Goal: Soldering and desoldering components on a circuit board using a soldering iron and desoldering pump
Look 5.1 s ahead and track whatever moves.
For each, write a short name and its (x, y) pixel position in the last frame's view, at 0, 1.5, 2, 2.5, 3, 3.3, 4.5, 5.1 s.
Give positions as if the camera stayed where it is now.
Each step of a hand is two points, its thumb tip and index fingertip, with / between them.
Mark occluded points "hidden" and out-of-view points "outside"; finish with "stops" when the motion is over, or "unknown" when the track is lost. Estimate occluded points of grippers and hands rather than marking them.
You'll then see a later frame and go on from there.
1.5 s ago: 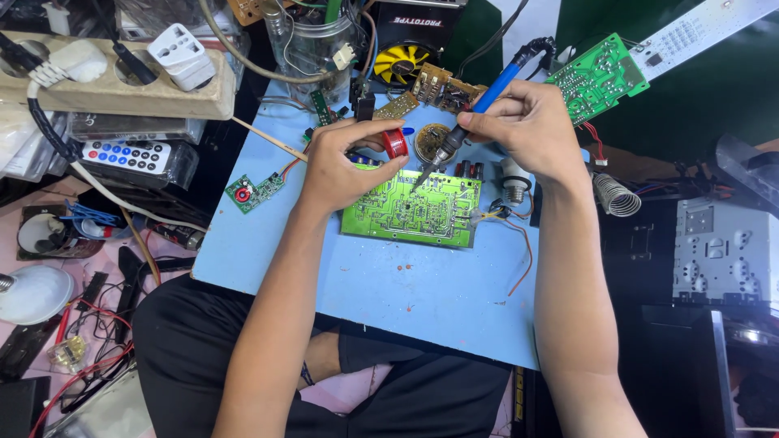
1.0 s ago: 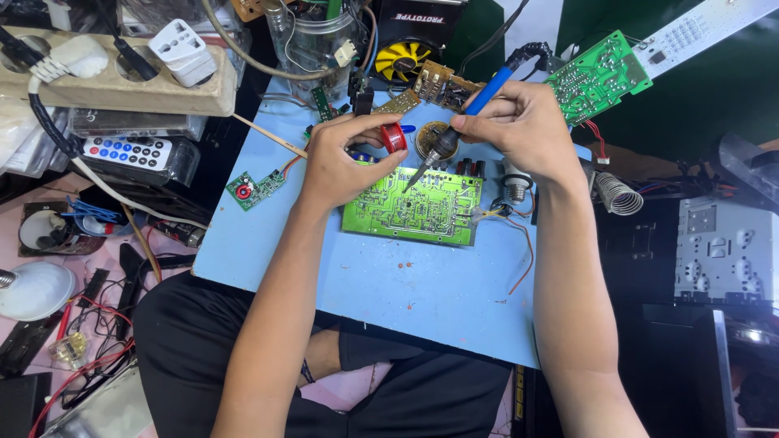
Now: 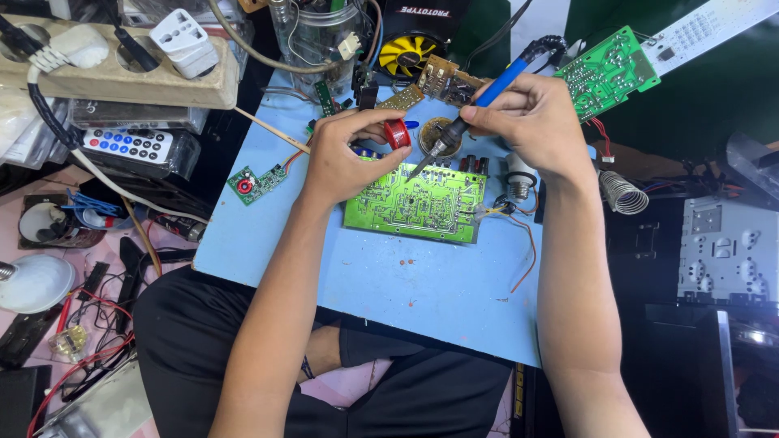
blue soldering iron: (476, 105) (483, 102) (468, 110) (470, 109) (473, 105) (474, 105) (505, 93) (504, 91)
right hand: (464, 114)/(476, 107) (473, 106)/(483, 100) (453, 120)/(466, 118) (455, 119)/(466, 114) (459, 118)/(470, 108) (461, 115)/(470, 105) (495, 96)/(501, 88) (496, 92)/(503, 90)

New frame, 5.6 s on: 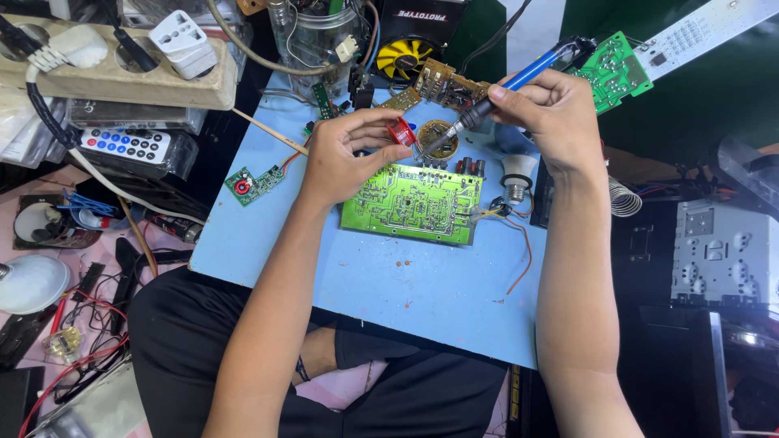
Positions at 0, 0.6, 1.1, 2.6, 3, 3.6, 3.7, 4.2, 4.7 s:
blue soldering iron: (499, 91) (501, 91) (510, 96) (506, 109) (504, 110) (508, 108) stops
right hand: (492, 93)/(497, 87) (495, 89)/(500, 84) (498, 97)/(509, 102) (490, 111)/(509, 119) (489, 111)/(508, 121) (492, 108)/(515, 118) (493, 109)/(515, 119) (492, 106)/(515, 114) (494, 102)/(516, 113)

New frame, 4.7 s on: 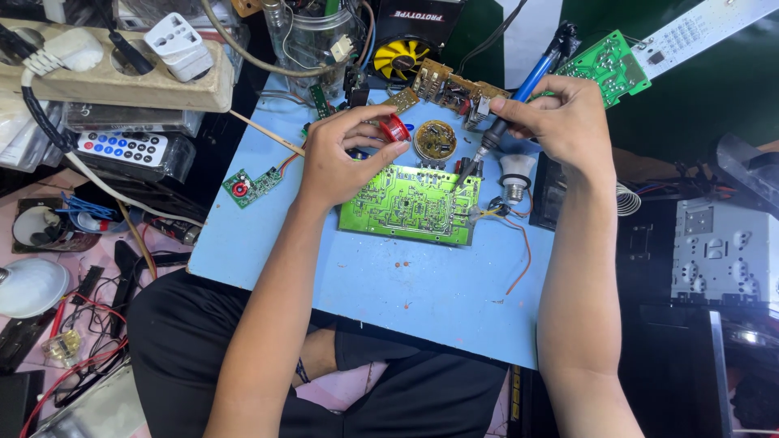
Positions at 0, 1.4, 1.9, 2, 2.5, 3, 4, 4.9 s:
right hand: (491, 101)/(513, 112) (496, 102)/(513, 108) (496, 101)/(511, 106) (497, 101)/(513, 109) (497, 106)/(507, 106) (500, 107)/(504, 95) stops

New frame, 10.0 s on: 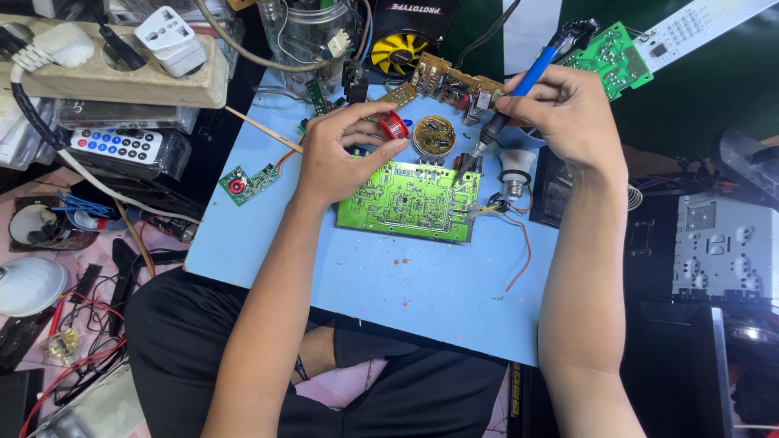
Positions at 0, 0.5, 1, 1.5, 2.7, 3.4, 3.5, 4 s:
right hand: (497, 105)/(503, 92) (497, 104)/(503, 91) (500, 104)/(506, 92) (501, 101)/(506, 90) (502, 102)/(505, 91) (504, 99)/(508, 87) (508, 94)/(512, 85) (506, 87)/(519, 96)

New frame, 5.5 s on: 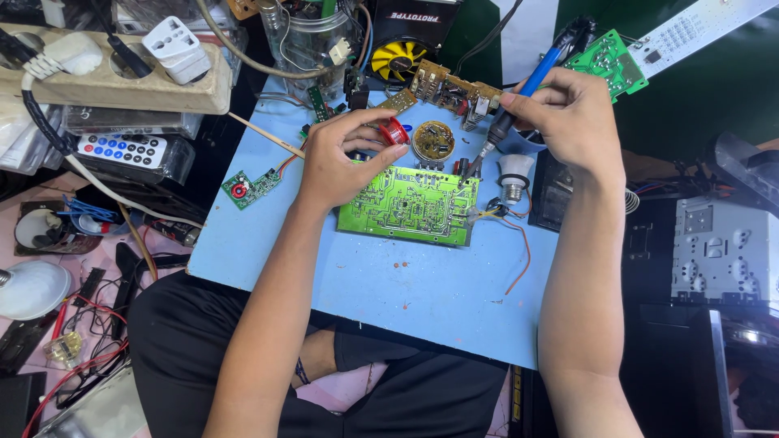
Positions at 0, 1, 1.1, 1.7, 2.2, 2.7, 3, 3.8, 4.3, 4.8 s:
right hand: (502, 96)/(511, 99) (528, 109)/(513, 86) (531, 111)/(513, 87) (511, 103)/(510, 81) (501, 100)/(507, 76) (501, 93)/(512, 78) (496, 92)/(509, 82) (491, 88)/(509, 89) stops

